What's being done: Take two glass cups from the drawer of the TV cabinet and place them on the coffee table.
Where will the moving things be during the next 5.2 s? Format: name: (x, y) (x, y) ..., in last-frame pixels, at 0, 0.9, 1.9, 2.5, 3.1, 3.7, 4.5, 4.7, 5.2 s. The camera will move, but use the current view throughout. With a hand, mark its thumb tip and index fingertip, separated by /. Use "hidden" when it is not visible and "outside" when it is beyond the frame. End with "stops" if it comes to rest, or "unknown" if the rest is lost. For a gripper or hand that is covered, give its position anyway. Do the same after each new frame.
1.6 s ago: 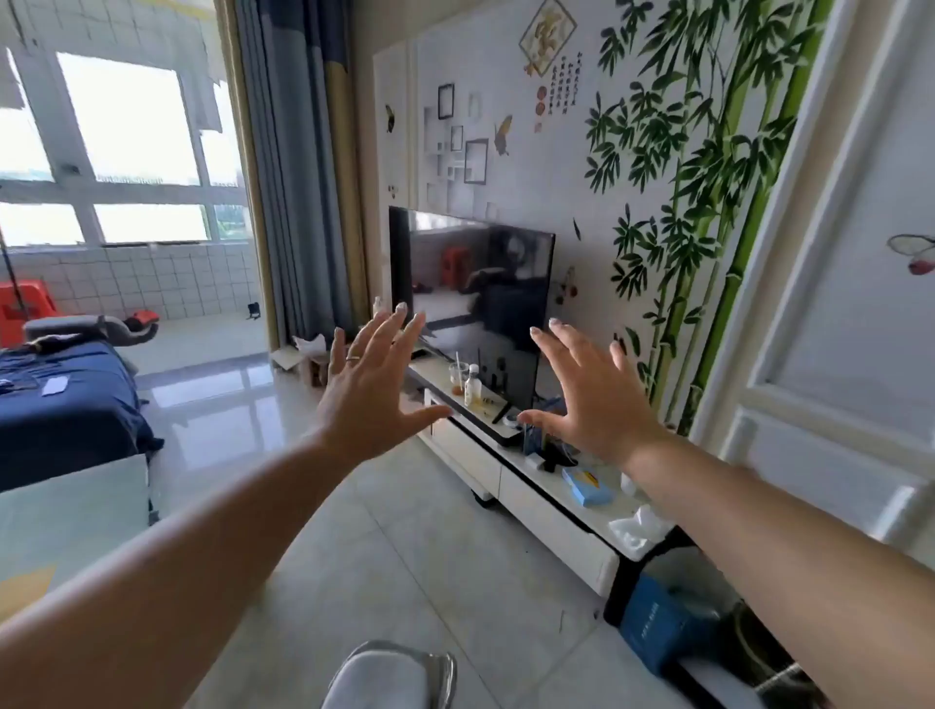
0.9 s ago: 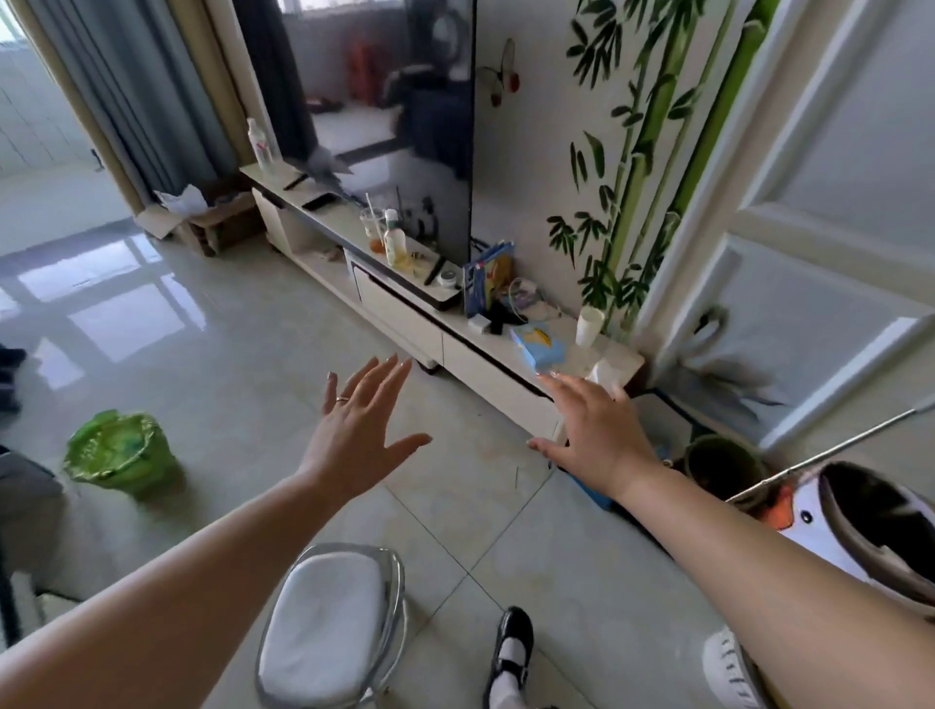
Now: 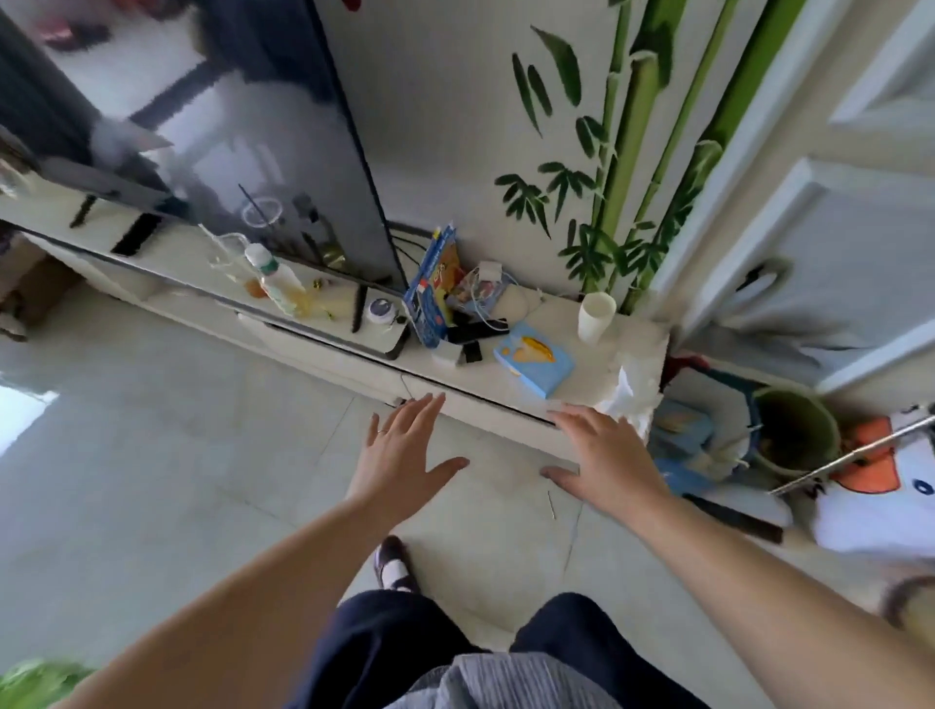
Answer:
clear glass mug with handle: hidden hidden (467, 403) (467, 403) (466, 437) (451, 431) (104, 411) outside outside
clear faceted glass tumbler: hidden hidden (522, 440) (522, 440) (506, 476) (495, 454) (221, 349) (72, 388) outside
white-fronted wooden TV cabinet drawer with pen mark: (489, 420) (489, 420) (499, 435) (492, 450) (486, 453) (486, 453) (486, 453) (486, 453) hidden
left hand: (467, 452)/(440, 384) (460, 425)/(462, 395) (461, 442)/(462, 435) (451, 480)/(446, 474) (467, 458)/(475, 421) (455, 454)/(442, 417) (166, 417)/(96, 414) (28, 494)/outside outside
right hand: (536, 468)/(545, 409) (483, 441)/(499, 415) (491, 455)/(495, 450) (476, 489)/(479, 487) (506, 495)/(512, 458) (487, 477)/(512, 444) (217, 395)/(233, 330) (86, 439)/(78, 366) outside

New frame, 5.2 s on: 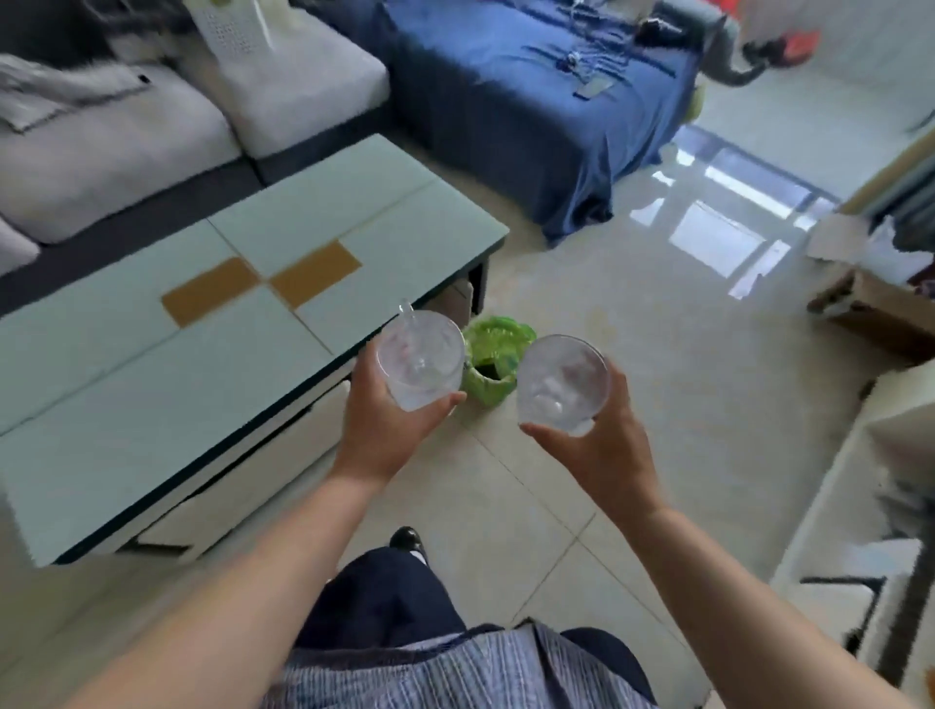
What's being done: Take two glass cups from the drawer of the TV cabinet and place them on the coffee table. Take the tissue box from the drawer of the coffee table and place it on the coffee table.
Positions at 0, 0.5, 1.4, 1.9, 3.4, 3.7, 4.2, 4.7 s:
clear glass mug with handle: (421, 358) (197, 255) (15, 298) (52, 301) (80, 315) (80, 315) hidden hidden
clear faceted glass tumbler: (562, 384) (317, 233) (116, 238) (146, 262) (172, 273) (172, 273) hidden hidden
left hand: (469, 401)/(403, 330) (256, 285)/(178, 253) (66, 305)/(5, 299) (86, 306)/(39, 304) (117, 340)/(74, 334) (205, 307)/(184, 299) (473, 366)/(474, 349) (635, 664)/(655, 650)
right hand: (525, 432)/(582, 354) (309, 284)/(331, 221) (116, 269)/(125, 229) (141, 285)/(158, 252) (183, 291)/(200, 262) (250, 294)/(267, 265) (503, 370)/(536, 361) outside

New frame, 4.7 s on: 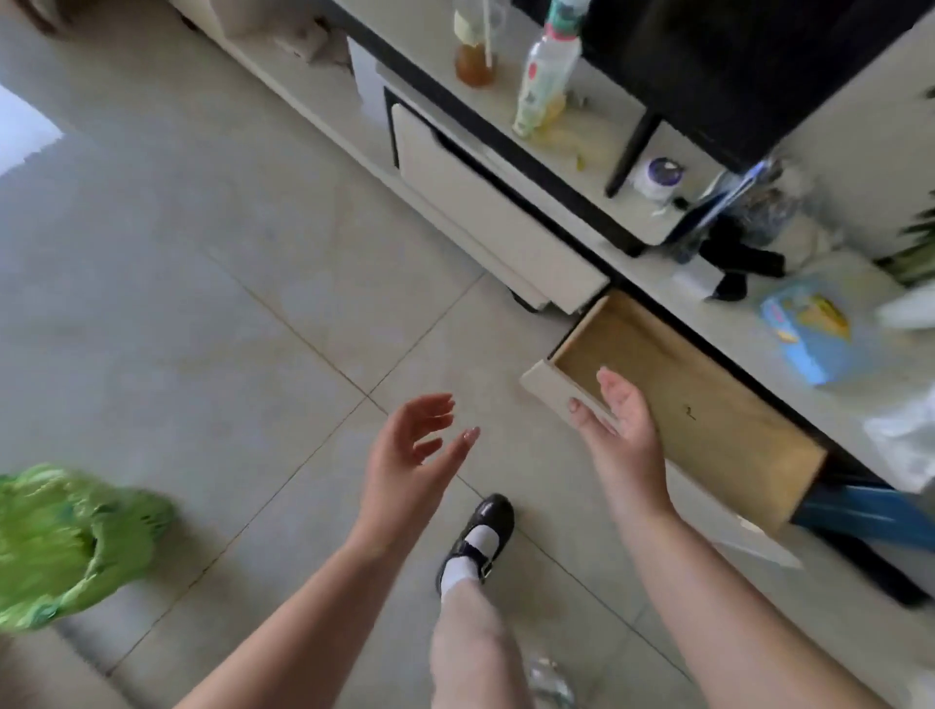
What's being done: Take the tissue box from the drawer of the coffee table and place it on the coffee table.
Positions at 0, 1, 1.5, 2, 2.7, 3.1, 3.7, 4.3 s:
white-fronted wooden TV cabinet drawer with pen mark: (682, 427) (725, 397) (742, 386) (747, 362) (725, 347) (729, 340) (729, 340) hidden
left hand: (476, 435)/(457, 404) (621, 354)/(585, 374) (644, 324)/(600, 348) (676, 288)/(638, 307) (677, 292)/(664, 303) (635, 286)/(616, 287) (231, 464)/(220, 447) outside
right hand: (565, 401)/(588, 368) (679, 420)/(664, 432) (710, 383)/(690, 399) (744, 338)/(719, 358) (740, 338)/(718, 360) (693, 311)/(682, 323) (285, 442)/(288, 410) (135, 651)/(103, 641)

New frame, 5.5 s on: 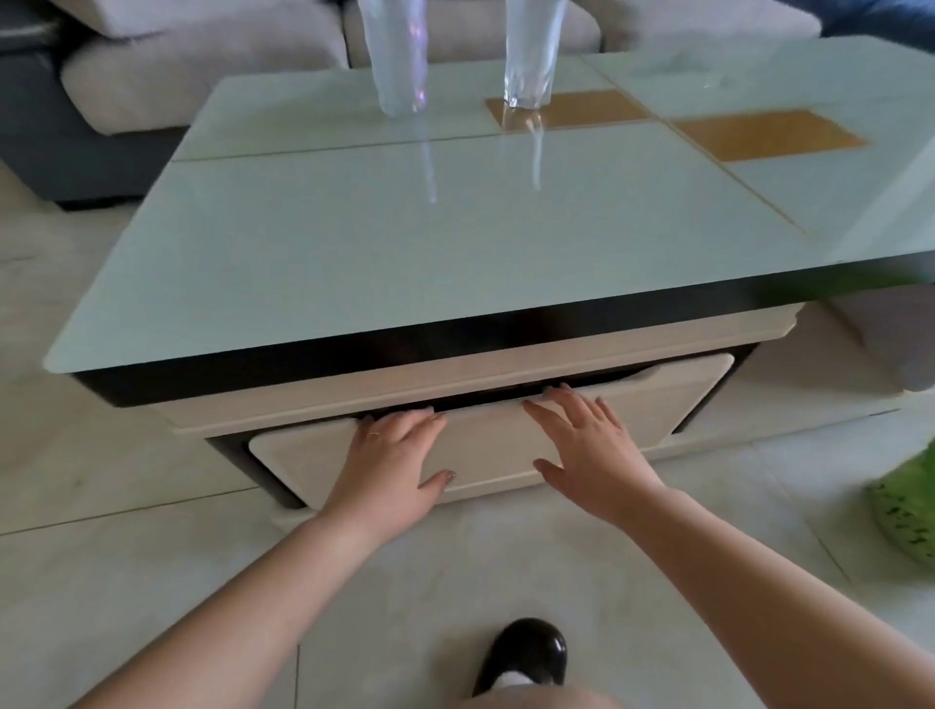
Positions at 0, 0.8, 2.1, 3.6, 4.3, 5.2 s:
cream-fronted wooden coffee table drawer: (494, 436) (519, 489) (506, 484) stops
gold and white tissue pack: hidden (365, 485) (381, 507) (310, 224) (355, 133) (359, 172)
left hand: (451, 466)/(443, 406) (471, 565)/(485, 536) (358, 497)/(340, 487) (264, 227)/(272, 172) (314, 124)/(330, 91) (359, 554)/(374, 529)
right hand: (534, 456)/(525, 389) (580, 550)/(572, 526) (395, 505)/(412, 494) (394, 188)/(383, 235) (395, 126)/(390, 150) (530, 467)/(502, 482)

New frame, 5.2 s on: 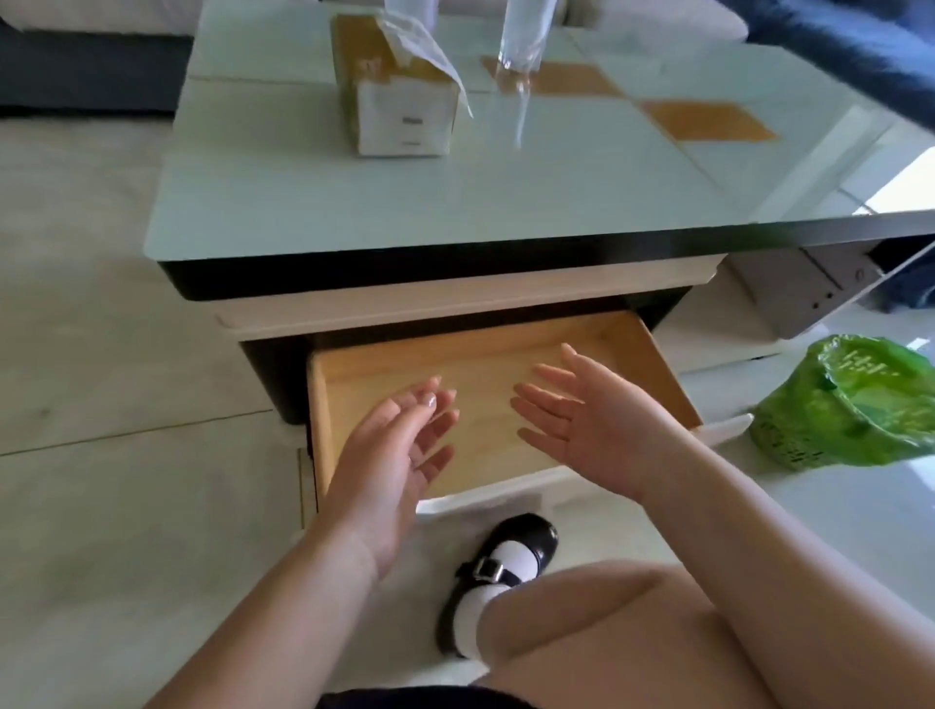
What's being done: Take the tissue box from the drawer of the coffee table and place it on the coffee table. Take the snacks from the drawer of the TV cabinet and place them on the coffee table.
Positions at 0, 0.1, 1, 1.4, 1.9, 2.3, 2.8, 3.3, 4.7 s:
cream-fronted wooden coffee table drawer: (497, 409) (497, 409) (490, 394) (485, 370) (469, 371) (565, 362) stops
left hand: (434, 401)/(447, 383) (447, 458)/(458, 445) (409, 398)/(445, 421) (392, 333)/(410, 370) (450, 337)/(458, 341) (829, 332)/(847, 331) outside unknown
right hand: (555, 343)/(524, 363) (539, 381)/(509, 423) (500, 354)/(495, 407) (483, 313)/(482, 352) (496, 326)/(492, 338) (885, 394)/(861, 375) unknown

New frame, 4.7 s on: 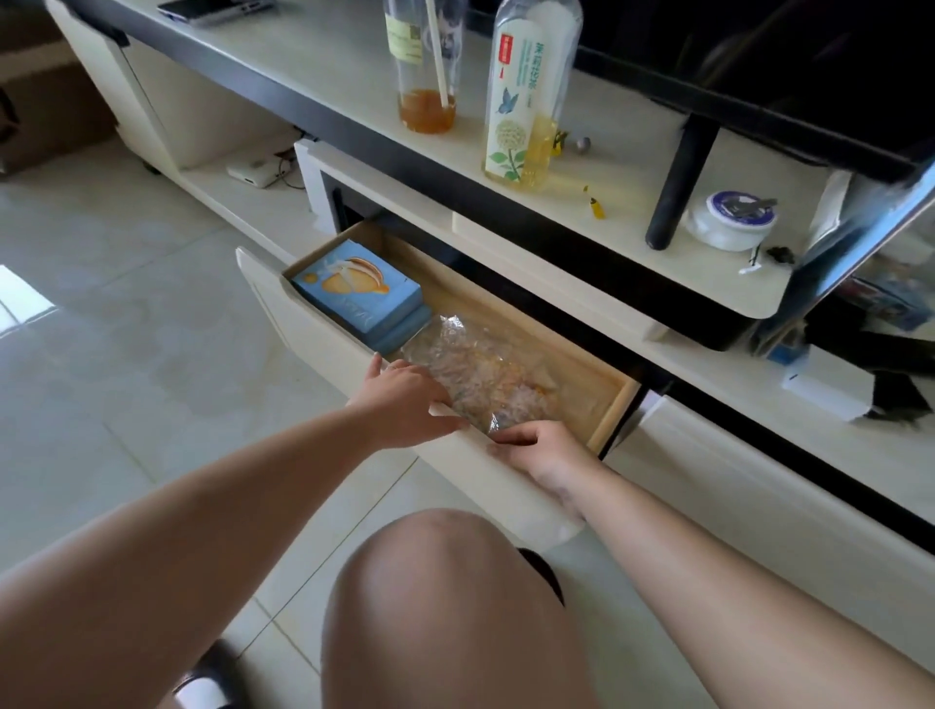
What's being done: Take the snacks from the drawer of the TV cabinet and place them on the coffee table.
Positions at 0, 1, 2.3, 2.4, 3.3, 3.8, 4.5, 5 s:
white-fronted wooden TV cabinet drawer: (438, 365) (416, 374) (416, 374) (416, 374) hidden hidden hidden hidden
clear plastic bag of snacks: (485, 377) (487, 411) outside outside hidden hidden hidden hidden
left hand: (468, 419)/(449, 405) (457, 371)/(429, 370) outside unknown
right hand: (478, 448)/(485, 441) (493, 399)/(518, 372) outside outside unknown

